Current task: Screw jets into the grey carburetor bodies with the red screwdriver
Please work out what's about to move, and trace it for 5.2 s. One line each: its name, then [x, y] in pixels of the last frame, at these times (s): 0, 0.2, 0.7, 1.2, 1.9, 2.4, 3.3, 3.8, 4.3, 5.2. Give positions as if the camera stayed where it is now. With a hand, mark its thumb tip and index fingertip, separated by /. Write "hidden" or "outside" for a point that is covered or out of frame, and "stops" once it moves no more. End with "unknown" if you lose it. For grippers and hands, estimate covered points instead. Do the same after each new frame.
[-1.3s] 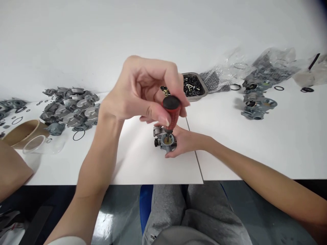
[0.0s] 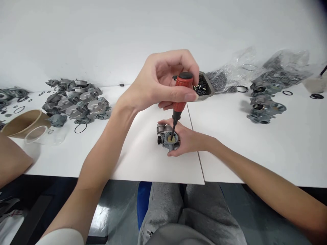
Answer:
red screwdriver: [180, 97] [184, 102] [160, 78] [164, 107] [165, 112] [163, 114] [166, 113] stops
grey carburetor body: [168, 138] [169, 138] [170, 138] [164, 139] [151, 143] [188, 146] outside outside outside outside
left hand: [201, 97]/[195, 83] [189, 91]/[183, 88] [152, 52]/[152, 51] [159, 109]/[157, 105] [158, 110]/[160, 111] stops
right hand: [169, 155]/[158, 123] [169, 155]/[159, 124] [171, 155]/[159, 124] [174, 153]/[158, 123] [163, 153]/[162, 126] [188, 148]/[188, 129] [324, 107]/outside [311, 99]/outside [267, 110]/[271, 105] [256, 68]/[258, 66]

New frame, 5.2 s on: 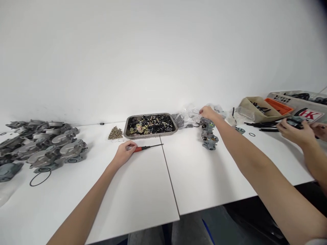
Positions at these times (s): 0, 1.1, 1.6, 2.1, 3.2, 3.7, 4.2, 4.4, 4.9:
red screwdriver: [142, 148] [139, 151] [139, 151] [140, 150] [143, 149] [139, 149] [135, 150] [133, 150] [136, 159]
grey carburetor body: [209, 142] [221, 136] [225, 138] stops
grey carburetor body: [207, 127] [207, 127] [207, 125] [211, 125] [216, 128] stops
small black O-ring: hidden [193, 131] [193, 131] [193, 131] [196, 127] [197, 123] [195, 123] [195, 124] hidden
right hand: [197, 113]/[199, 112] [219, 139]/[214, 130] [204, 127]/[208, 118] [205, 125]/[208, 119] [192, 127]/[194, 125] [196, 121]/[198, 119] unknown

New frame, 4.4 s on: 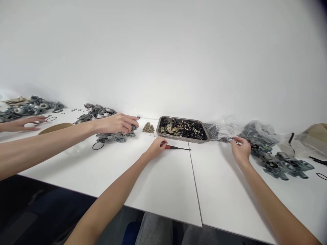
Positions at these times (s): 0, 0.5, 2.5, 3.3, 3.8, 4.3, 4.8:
red screwdriver: [171, 147] [177, 155] [177, 155] [177, 155] [177, 155] [173, 152] [172, 150]
grey carburetor body: hidden hidden [148, 138] [182, 165] [190, 167] [184, 174] [184, 174]
left hand: [166, 143]/[167, 145] [165, 142]/[168, 143] [155, 144]/[152, 142] [178, 162]/[182, 161] [173, 157]/[175, 159] unknown
right hand: [230, 139]/[233, 137] [207, 149]/[206, 144] [202, 147]/[201, 145] [198, 177]/[191, 154] [195, 177]/[195, 169] [192, 162]/[188, 158] [206, 145]/[202, 152]

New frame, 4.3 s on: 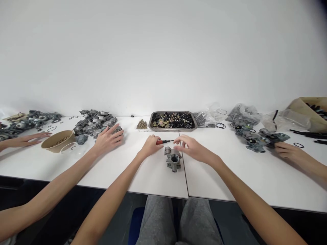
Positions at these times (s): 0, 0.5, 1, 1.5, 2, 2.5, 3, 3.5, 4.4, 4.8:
brass shaft with black end: hidden hidden hidden hidden hidden [160, 116] [161, 155] [160, 153] [159, 158] [164, 158]
right hand: [175, 147]/[174, 145] [193, 132]/[190, 139] [193, 132]/[191, 139] [193, 133]/[191, 139] [191, 134]/[190, 141] [191, 134]/[189, 140] [176, 173]/[171, 144] [172, 173]/[170, 148] stops

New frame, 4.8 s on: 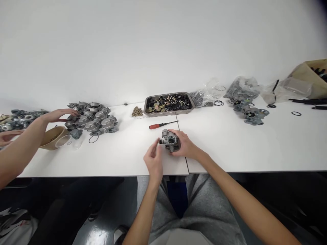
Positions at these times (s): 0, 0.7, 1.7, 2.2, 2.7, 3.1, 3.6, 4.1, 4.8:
red screwdriver: [159, 125] [159, 125] [159, 125] [159, 125] [160, 125] [162, 126] [155, 119] [160, 124] [133, 106]
left hand: [162, 145]/[158, 139] [164, 143]/[163, 139] [161, 141]/[162, 145] [164, 146]/[164, 142] [152, 122]/[154, 124] [160, 122]/[158, 123] [157, 119]/[155, 120] [159, 123]/[159, 123] [132, 106]/[131, 105]
right hand: [170, 153]/[168, 131] [170, 153]/[168, 131] [169, 154]/[167, 131] [171, 154]/[165, 131] [178, 126]/[174, 125] [180, 114]/[178, 119] [179, 116]/[177, 119] [179, 116]/[177, 119] [173, 117]/[174, 121]

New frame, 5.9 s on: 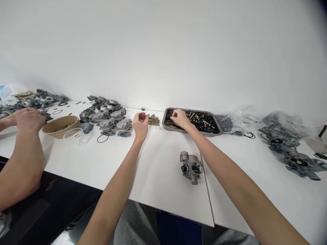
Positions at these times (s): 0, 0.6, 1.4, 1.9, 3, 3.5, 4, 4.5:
red screwdriver: [144, 117] [144, 118] [150, 115] [169, 124] [174, 129] stops
small brass disc: [172, 118] [199, 144] [196, 147] [199, 146] [193, 166] [194, 167] stops
left hand: [149, 114]/[146, 115] [149, 115]/[146, 115] [153, 112]/[149, 112] [170, 118]/[165, 120] [177, 124]/[172, 126] stops
right hand: [172, 118]/[173, 119] [199, 145]/[204, 148] [197, 147]/[201, 149] [203, 147]/[201, 145] [200, 170]/[194, 163] [197, 167]/[192, 159] [193, 165]/[189, 157] [194, 151]/[194, 146]

